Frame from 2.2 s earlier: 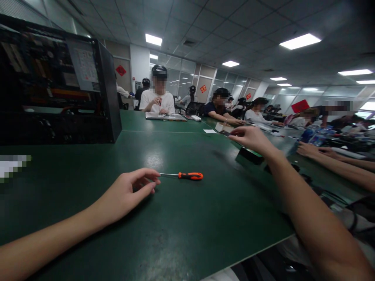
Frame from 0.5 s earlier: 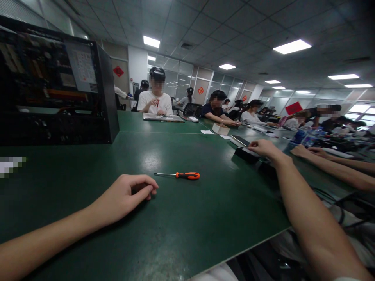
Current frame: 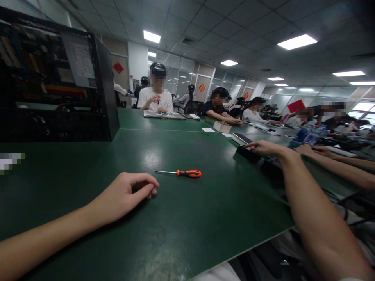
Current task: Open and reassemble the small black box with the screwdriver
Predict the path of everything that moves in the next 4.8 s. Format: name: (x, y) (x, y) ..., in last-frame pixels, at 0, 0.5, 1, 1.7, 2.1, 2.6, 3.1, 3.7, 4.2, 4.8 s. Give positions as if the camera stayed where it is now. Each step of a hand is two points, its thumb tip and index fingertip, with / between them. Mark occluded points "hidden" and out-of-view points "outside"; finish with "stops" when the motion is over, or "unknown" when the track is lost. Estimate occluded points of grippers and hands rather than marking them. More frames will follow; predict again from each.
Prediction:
small black box: (271, 171) (271, 171) (271, 168) (165, 197) (166, 193) (164, 188) (164, 189) (161, 191) (160, 187) (161, 186)
flat black box lid: (272, 165) (272, 165) (272, 162) (165, 192) (166, 192) hidden hidden hidden hidden hidden
left hand: (156, 186)/(159, 191) (156, 186)/(159, 192) (156, 182)/(159, 187) (163, 207)/(165, 188) (155, 201)/(165, 185) (157, 199)/(162, 177) (157, 200)/(164, 177) (162, 199)/(166, 181) (162, 193)/(164, 176) (161, 192)/(165, 174)

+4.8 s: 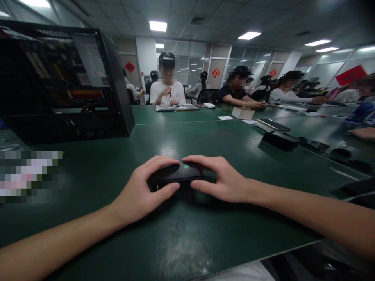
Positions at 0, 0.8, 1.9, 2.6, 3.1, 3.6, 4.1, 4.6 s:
orange and black screwdriver: hidden (196, 165) (212, 137) (187, 149) (184, 148) (183, 152) (183, 156) (199, 135)
small black box: (176, 177) (178, 182) (179, 187) (182, 187) (181, 187) (180, 187) (178, 185) (176, 187)
left hand: (176, 184)/(179, 165) (179, 189)/(183, 172) (168, 196)/(180, 191) (171, 191)/(176, 189) (171, 193)/(176, 192) (171, 192)/(177, 188) (177, 194)/(177, 179) (174, 192)/(176, 179)
right hand: (190, 187)/(181, 164) (198, 170)/(196, 162) (204, 147)/(189, 144) (180, 151)/(170, 153) (177, 149)/(161, 155) (178, 164)/(160, 169) (181, 162)/(171, 172) (192, 137)/(189, 142)

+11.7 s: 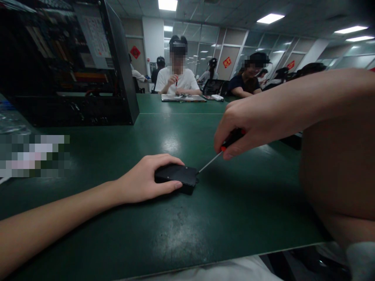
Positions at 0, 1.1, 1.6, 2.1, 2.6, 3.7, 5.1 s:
orange and black screwdriver: (226, 145) (214, 168) (207, 166) (207, 162) (208, 161) (196, 191) (196, 191)
small black box: (176, 179) (176, 178) (180, 180) (180, 179) (180, 178) (181, 180) (332, 159)
flat black box lid: (176, 174) (176, 172) (179, 175) (180, 172) (179, 172) (165, 147) (172, 153)
left hand: (182, 185)/(185, 170) (181, 185)/(184, 168) (179, 186)/(182, 167) (180, 184)/(183, 167) (181, 182)/(183, 166) (167, 147)/(171, 150) (174, 154)/(168, 156)
right hand: (214, 131)/(225, 143) (214, 178)/(217, 177) (207, 172)/(202, 167) (207, 164)/(201, 160) (208, 162)/(204, 160) (181, 193)/(170, 169) (324, 138)/(335, 135)

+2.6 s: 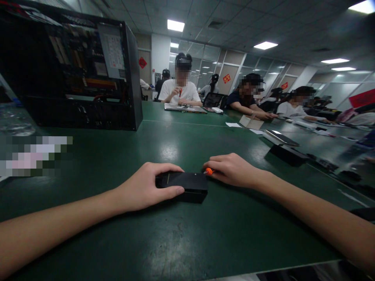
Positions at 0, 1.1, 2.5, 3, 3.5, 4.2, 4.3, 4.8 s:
orange and black screwdriver: (210, 172) (202, 201) stops
small black box: (183, 187) (183, 190) (327, 178) (324, 177) stops
flat black box lid: (183, 181) (170, 156) (177, 162) (182, 171) (231, 151) (330, 168) stops
left hand: (184, 191)/(185, 175) (172, 155)/(174, 158) (179, 163)/(172, 165) (180, 170)/(181, 168) (183, 190)/(190, 172) (180, 199)/(200, 190) (181, 199)/(200, 191) (182, 200)/(201, 192)
right hand: (209, 173)/(205, 170) (183, 202)/(173, 177) (318, 157)/(328, 155) (194, 165)/(194, 172) (242, 158)/(233, 153) (329, 171)/(323, 167) (330, 171)/(323, 166) (328, 172)/(324, 169)

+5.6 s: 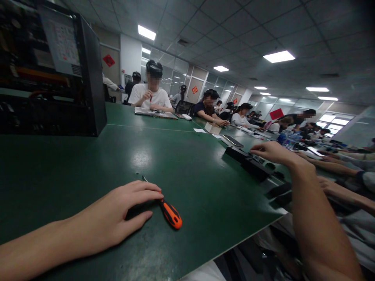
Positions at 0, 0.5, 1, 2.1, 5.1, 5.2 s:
orange and black screwdriver: (167, 210) (167, 210) (167, 210) (155, 188) (184, 158) hidden
small black box: (236, 155) (234, 156) (235, 156) (225, 151) (147, 200) (147, 199)
flat black box lid: (237, 151) (236, 151) (236, 151) (225, 146) (147, 195) (147, 194)
left hand: (148, 210)/(168, 198) (147, 212)/(167, 200) (146, 212)/(166, 201) (147, 192)/(154, 188) (149, 209)/(158, 185) (149, 205)/(156, 186)
right hand: (251, 152)/(251, 154) (241, 152)/(249, 160) (242, 152)/(248, 161) (223, 150)/(226, 149) (191, 162)/(189, 155) unknown

